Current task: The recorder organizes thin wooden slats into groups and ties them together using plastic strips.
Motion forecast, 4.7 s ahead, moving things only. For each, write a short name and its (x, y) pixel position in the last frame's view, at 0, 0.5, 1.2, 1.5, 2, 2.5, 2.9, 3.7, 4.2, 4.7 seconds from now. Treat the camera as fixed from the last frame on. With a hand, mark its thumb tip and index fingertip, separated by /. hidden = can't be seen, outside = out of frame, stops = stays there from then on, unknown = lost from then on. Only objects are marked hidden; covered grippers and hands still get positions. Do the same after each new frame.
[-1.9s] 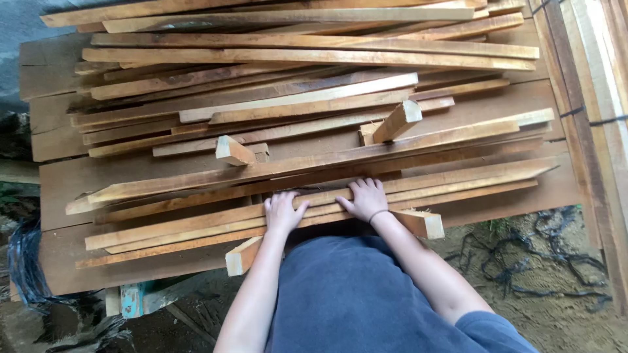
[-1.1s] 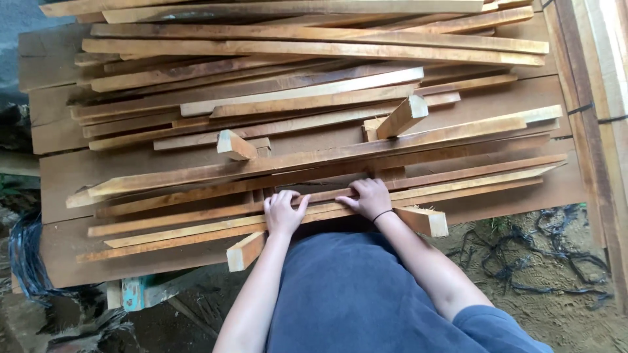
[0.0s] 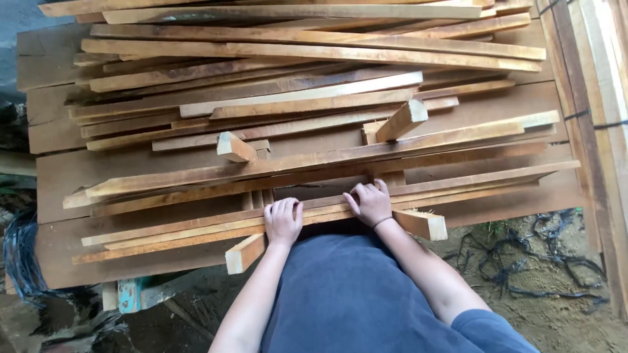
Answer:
pointed light wooden slat: (308, 161) (308, 161) (308, 161) (308, 161) (315, 162) (328, 213) stops
long pale wooden slat: (316, 156) (316, 156) (316, 156) (316, 156) (316, 156) (316, 156) (316, 156) (316, 162) (327, 206) (329, 207)
left hand: (303, 204)/(297, 201) (301, 194)/(293, 195) (299, 191)/(294, 197) (299, 192)/(298, 189) (296, 178)/(291, 163) (301, 229)/(303, 215) (304, 226)/(304, 214) (297, 173)/(290, 159) (309, 215)/(300, 200) (311, 215)/(305, 205)
right hand: (347, 195)/(355, 192) (343, 190)/(355, 186) (343, 190)/(354, 192) (345, 184)/(348, 178) (340, 174)/(344, 157) (357, 216)/(356, 202) (356, 217)/(352, 206) (332, 169)/(335, 150) (340, 209)/(344, 192) (342, 212)/(344, 198)

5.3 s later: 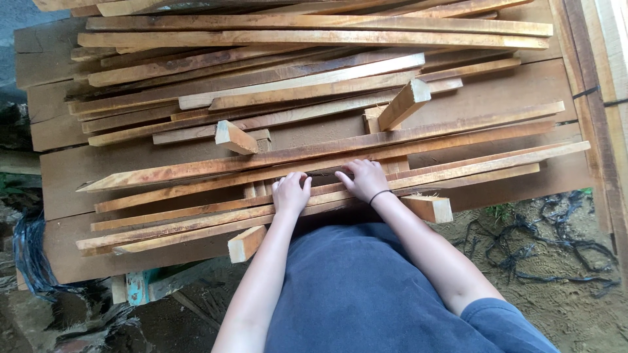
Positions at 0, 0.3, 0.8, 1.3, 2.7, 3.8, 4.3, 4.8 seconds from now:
orange-brown wooden slat: (324, 165) (323, 164) (323, 165) (322, 174) (329, 180) (328, 189) stops
pointed dark reddish wooden slat: (322, 150) (322, 150) (321, 151) (324, 163) (321, 148) (321, 148) (321, 148) (320, 153)
left hand: (310, 180)/(306, 178) (306, 175)/(301, 163) (307, 175)/(306, 173) (311, 173)/(310, 173) (313, 190)/(308, 179) (312, 171)/(307, 184) (321, 175)/(294, 139) (303, 164)/(296, 148)
right hand: (340, 175)/(344, 169) (339, 167)/(342, 156) (320, 160)/(325, 144) (319, 173)/(322, 159) (346, 181)/(356, 173) (340, 168)/(351, 173) (328, 161)/(336, 132) (335, 160)/(337, 141)

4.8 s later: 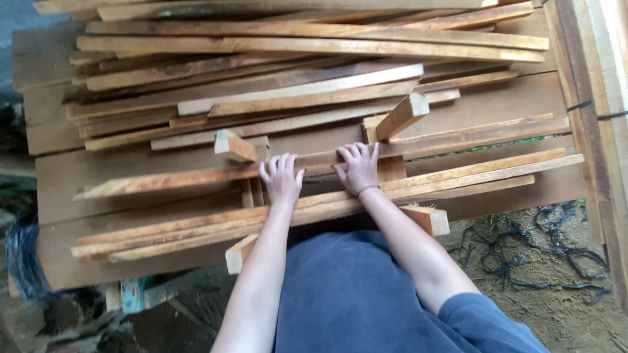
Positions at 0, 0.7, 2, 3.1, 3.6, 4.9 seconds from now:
pointed dark reddish wooden slat: (320, 163) (326, 175) (326, 186) hidden hidden hidden
square-ended golden wooden slat: (320, 155) (320, 155) (323, 171) (316, 189) stops
left hand: (303, 172)/(296, 157) (309, 183)/(303, 175) (312, 171)/(299, 170) (309, 196)/(296, 185) (318, 224)/(294, 184) (306, 223)/(298, 183)
right hand: (335, 169)/(338, 151) (336, 179)/(343, 169) (333, 170)/(344, 162) (333, 196)/(343, 181) (340, 225)/(341, 175) (347, 215)/(338, 177)

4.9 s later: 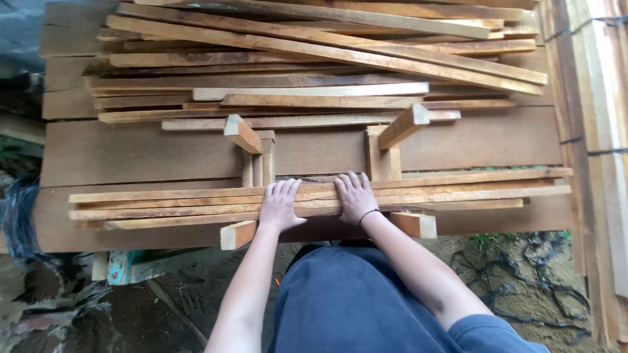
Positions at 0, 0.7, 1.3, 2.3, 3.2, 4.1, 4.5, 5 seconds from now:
bundle of wooden slats: hidden hidden hidden hidden (293, 171) (275, 173) stops
dark plastic strip: hidden hidden hidden hidden hidden (1, 215) (20, 218) (80, 201)
left hand: (301, 220)/(299, 179) (303, 220)/(299, 182) (303, 220)/(297, 181) (309, 176)/(306, 160) (49, 216)/(51, 213) (10, 221)/(12, 222) (15, 224)/(23, 226) (88, 234)/(96, 234)
right hand: (342, 217)/(338, 179) (338, 218)/(336, 179) (338, 219)/(337, 178) (335, 188)/(337, 180) (34, 193)/(37, 191) (22, 215)/(31, 210) (30, 210)/(48, 202) (71, 201)/(77, 200)

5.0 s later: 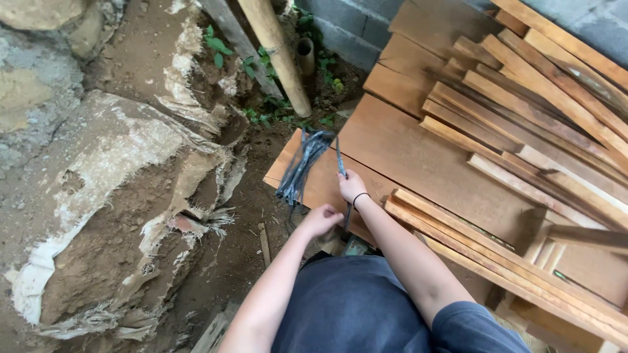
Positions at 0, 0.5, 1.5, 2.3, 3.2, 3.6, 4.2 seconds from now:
dark plastic strip: (345, 181) (430, 215) (506, 262) (512, 264) (506, 278) (506, 255) (521, 257)
left hand: (343, 218)/(336, 215) (374, 227)/(370, 226) (425, 243)/(437, 235) (445, 268)/(440, 270) (471, 299)/(467, 294) (487, 303)/(485, 298) (505, 304)/(502, 303)
right hand: (338, 175)/(336, 175) (414, 189)/(409, 184) (453, 225)/(448, 222) (491, 228)/(484, 232) (504, 261)/(486, 249) (498, 264)/(496, 263) (516, 263)/(507, 268)

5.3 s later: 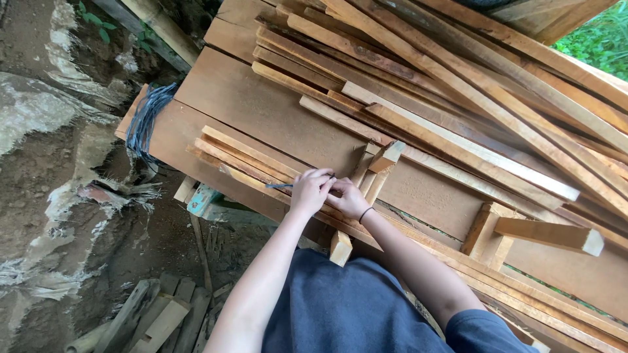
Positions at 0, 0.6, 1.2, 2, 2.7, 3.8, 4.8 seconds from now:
dark plastic strip: (322, 182) (327, 190) (324, 195) (327, 184) (327, 181) (326, 189) (322, 190)
left hand: (334, 180)/(334, 181) (322, 194)/(323, 193) (325, 195)/(325, 194) (324, 189)/(321, 194) (329, 172)/(328, 181) (318, 190)/(320, 203) (321, 198)/(319, 217)
right hand: (325, 195)/(325, 191) (329, 184)/(329, 190) (332, 196)/(330, 193) (329, 178)/(327, 180) (329, 173)/(328, 176) (337, 166)/(331, 172) (326, 166)/(322, 173)

